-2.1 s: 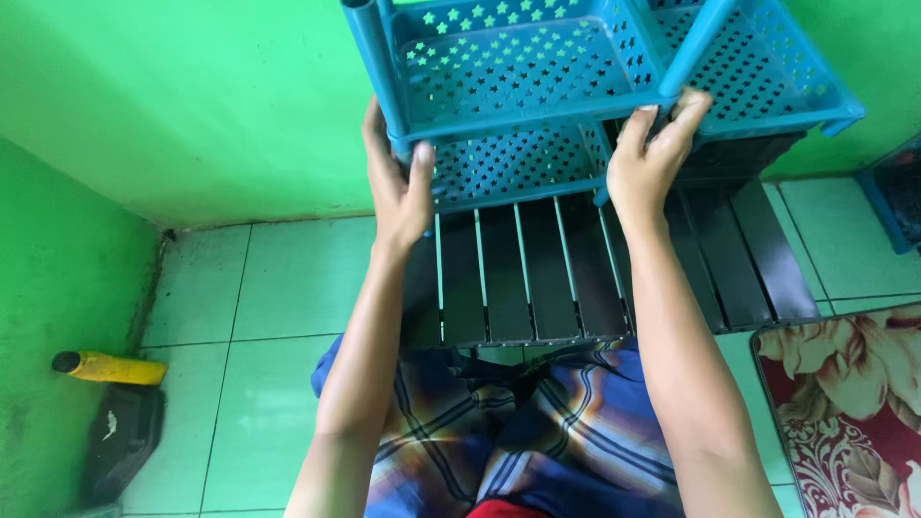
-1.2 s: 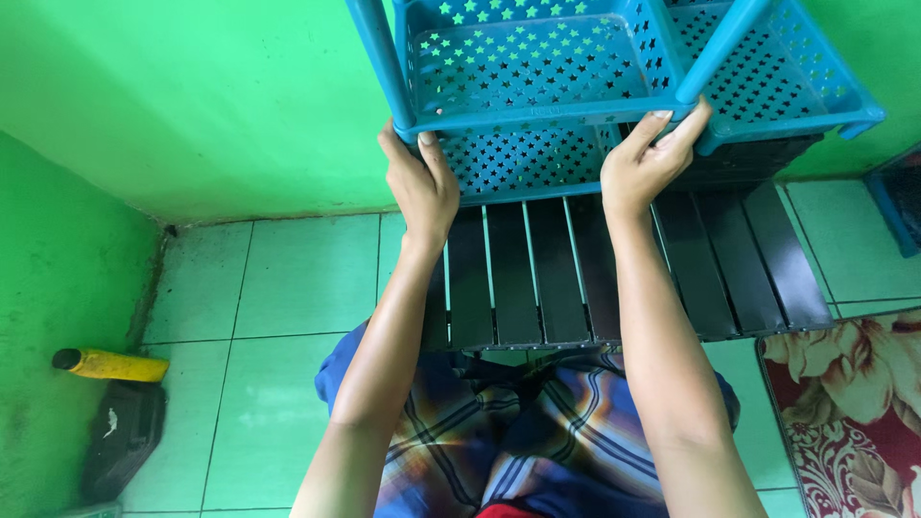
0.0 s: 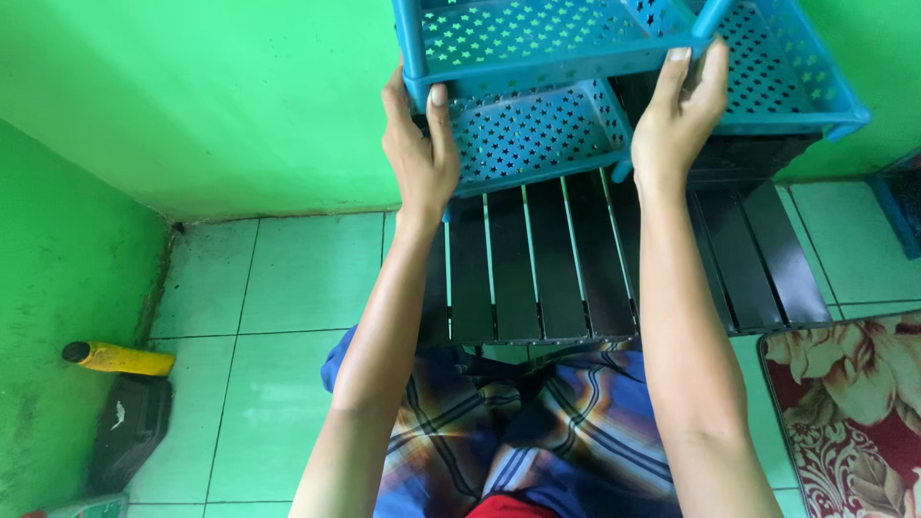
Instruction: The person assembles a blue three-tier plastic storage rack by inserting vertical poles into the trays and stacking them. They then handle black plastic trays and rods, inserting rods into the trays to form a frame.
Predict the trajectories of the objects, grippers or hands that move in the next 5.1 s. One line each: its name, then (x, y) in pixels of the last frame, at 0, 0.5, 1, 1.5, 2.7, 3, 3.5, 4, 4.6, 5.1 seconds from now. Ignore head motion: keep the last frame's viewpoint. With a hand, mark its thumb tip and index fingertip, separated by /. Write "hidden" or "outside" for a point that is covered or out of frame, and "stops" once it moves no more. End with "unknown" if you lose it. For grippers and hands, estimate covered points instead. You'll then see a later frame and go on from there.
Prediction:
blue middle tray with poles: (544, 32) (549, 57) (533, 55) (518, 50) (544, 42) (532, 50) (544, 39) (555, 44) (555, 47) outside
blue bottom tray with poles: (535, 137) (536, 159) (528, 157) (500, 168) (506, 147) (511, 156) (516, 140) (526, 152) stops
left hand: (438, 89)/(406, 54) (427, 152)/(409, 97) (399, 69)/(385, 38) (417, 116)/(402, 92) (412, 25)/(423, 10) (399, 36)/(403, 17) (401, 31)/(399, 1) (351, 48)/(391, 36) (449, 25)/outside outside
right hand: (681, 53)/(676, 45) (693, 58)/(681, 48) (638, 125)/(665, 125) (587, 139)/(577, 143) (653, 93)/(598, 92) (660, 79)/(609, 85) (695, 51)/(644, 51) (706, 19)/(653, 19) (702, 28)/(645, 39) outside

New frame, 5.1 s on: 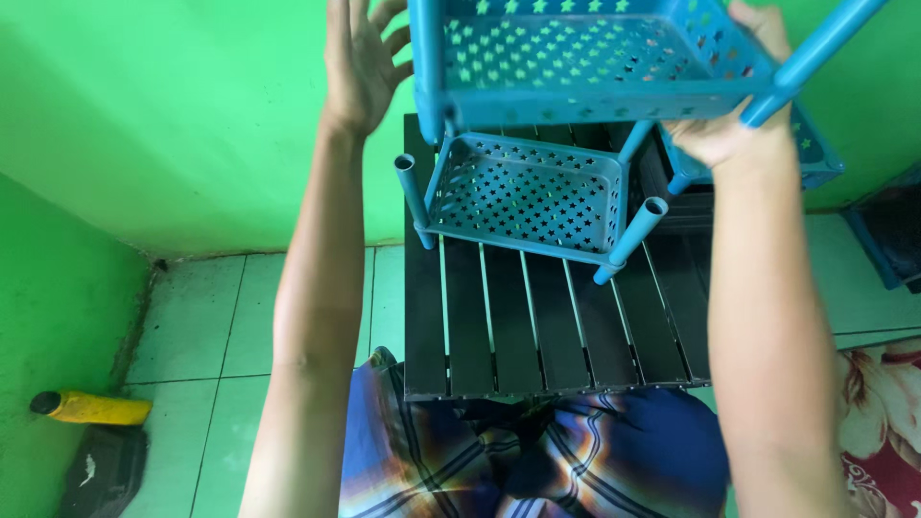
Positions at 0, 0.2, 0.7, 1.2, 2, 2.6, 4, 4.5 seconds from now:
blue middle tray with poles: (583, 55) (574, 63) (505, 58) (529, 46) (549, 100) (544, 111) (515, 111) (518, 111)
blue bottom tray with poles: (525, 199) (525, 199) (525, 199) (525, 199) (525, 199) (525, 199) (499, 202) (502, 203)
left hand: (338, 6)/outside outside (385, 51)/(395, 38) (562, 166)/(514, 96) (400, 133)/(385, 88) (403, 144)/(389, 99) (367, 82)/(382, 71) (365, 84)/(385, 76)
right hand: (742, 13)/(688, 31) outside/(679, 32) (770, 24)/(633, 31) (618, 56)/(593, 69) (687, 82)/(661, 93) (676, 101)/(658, 119) (641, 145)/(647, 131) (679, 118)/(617, 136)

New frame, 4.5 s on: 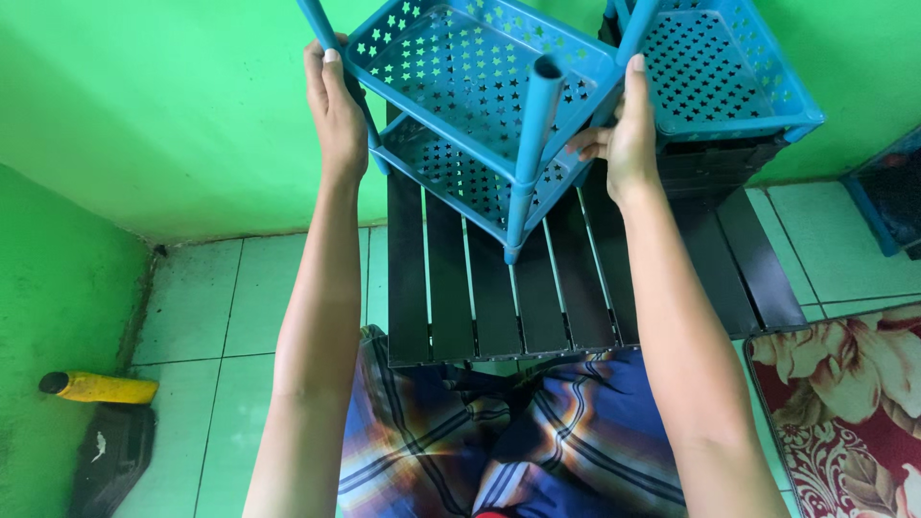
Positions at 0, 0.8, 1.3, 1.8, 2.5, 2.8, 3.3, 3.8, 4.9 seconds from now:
blue middle tray with poles: (482, 75) (489, 54) (479, 53) (462, 46) (482, 46) (483, 48) (481, 45) (487, 68) (487, 69)
blue bottom tray with poles: (472, 170) (473, 157) (446, 151) (380, 144) (403, 141) (404, 143) (454, 142) (462, 161) (462, 162)
left hand: (327, 54)/(348, 45) (381, 125)/(364, 97) (376, 137)/(360, 96) (369, 53)/(338, 8) (354, 11)/(378, 5) (357, 14)/(369, 6) (354, 120)/(379, 126) (385, 97)/(392, 123) (348, 98)/(396, 146)
right hand: (640, 73)/(585, 97) (594, 123)/(616, 104) (559, 116)/(575, 143) (447, 122)/(449, 96) (447, 113)/(448, 93) (457, 123)/(451, 88) (623, 109)/(635, 89) (608, 75)/(593, 114) (614, 87)/(596, 125)

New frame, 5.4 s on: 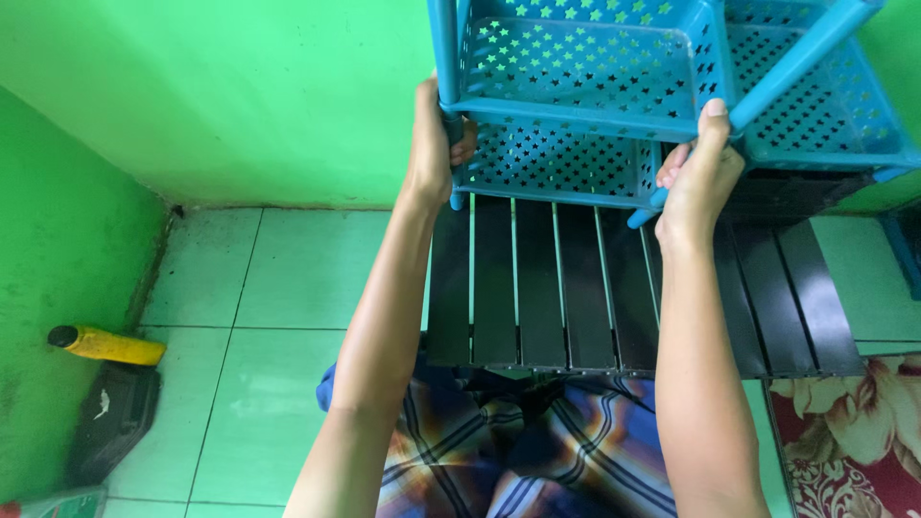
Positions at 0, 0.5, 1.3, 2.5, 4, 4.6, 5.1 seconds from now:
blue middle tray with poles: (583, 60) (590, 59) (554, 55) (585, 76) (578, 77) (583, 71) (585, 65)
blue bottom tray with poles: (558, 160) (564, 156) (540, 159) (563, 192) (564, 179) (562, 173) (560, 163)
left hand: (429, 73)/(460, 117) (459, 95)/(451, 64) (576, 169)/(483, 99) (511, 145)/(481, 96) (430, 112)/(421, 77) (467, 97)/(453, 91) (458, 75)/(456, 86)
right hand: (722, 105)/(689, 160) (726, 105)/(693, 164) (648, 196)/(604, 186) (669, 141)/(681, 136) (733, 92)/(699, 150) (714, 98)/(703, 150) (746, 119)/(692, 142)

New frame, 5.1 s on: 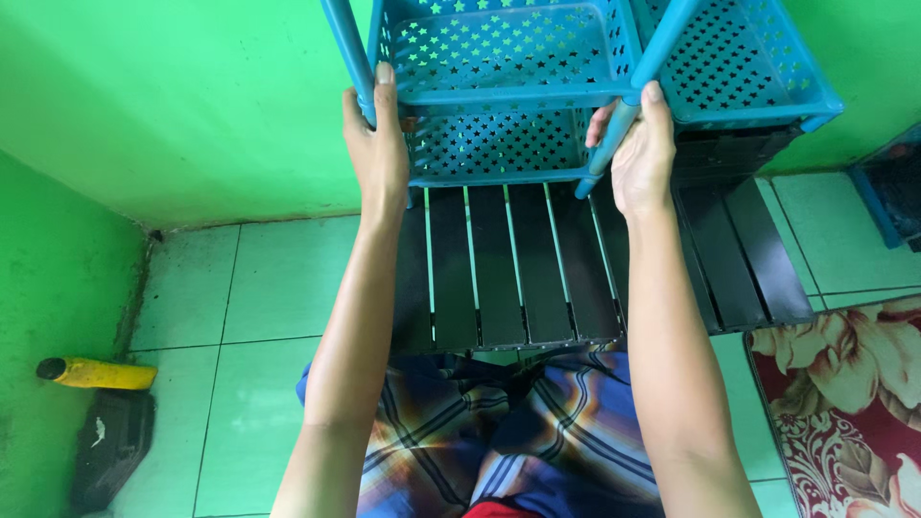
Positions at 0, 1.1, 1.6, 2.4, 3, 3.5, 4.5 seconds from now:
blue bottom tray with poles: (497, 147) (478, 149) (492, 148) (489, 146) (499, 144) (487, 140) (485, 137)
left hand: (384, 73)/(390, 85) (687, 74)/outside outside/(702, 11) outside/(701, 12) outside outside/(363, 10) outside/(357, 30)
right hand: (656, 83)/(617, 111) (618, 95)/(598, 113) (607, 98)/(595, 119) (623, 91)/(597, 118) (620, 76)/(607, 106) outside outside/(683, 21)

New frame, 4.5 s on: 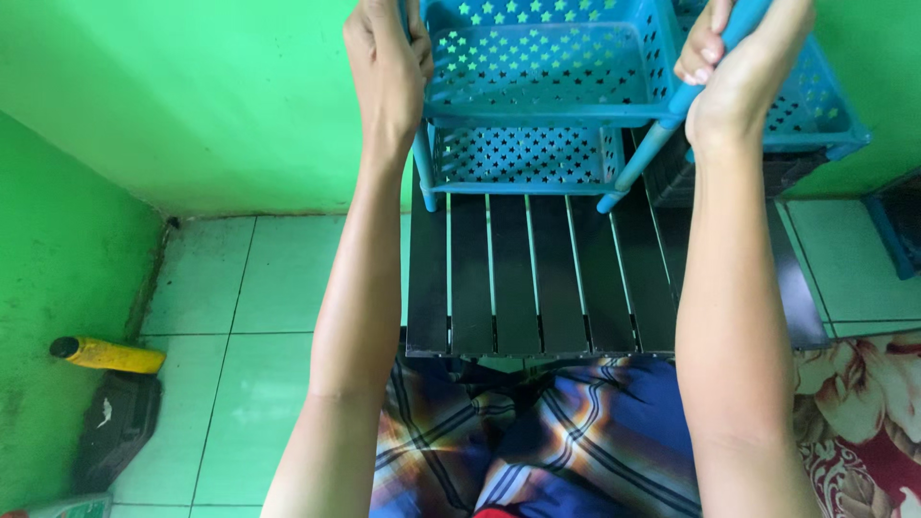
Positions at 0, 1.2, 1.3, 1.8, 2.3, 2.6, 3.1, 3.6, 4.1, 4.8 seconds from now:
blue bottom tray with poles: (521, 155) (532, 167) (535, 165) (531, 154) (528, 151) (526, 149) (542, 148) (544, 148) (537, 151) (529, 163)
blue top tray without poles: (799, 98) (799, 98) (799, 98) (799, 98) (799, 98) (799, 98) (772, 93) outside outside outside
left hand: outside/(404, 44) (445, 165)/(433, 140) (448, 168)/(435, 148) (451, 181)/(428, 138) (454, 178)/(434, 150) (453, 175)/(432, 154) (453, 176)/(432, 152) (449, 175)/(427, 151) (451, 177)/(430, 154) (316, 95)/(319, 72)
right hand: outside/(726, 55) (628, 187)/(634, 160) (625, 188)/(635, 162) (619, 190)/(630, 168) (621, 186)/(632, 176) (619, 187)/(628, 192) (691, 148)/(721, 137) (814, 168)/(840, 155) (824, 185)/(867, 171) outside

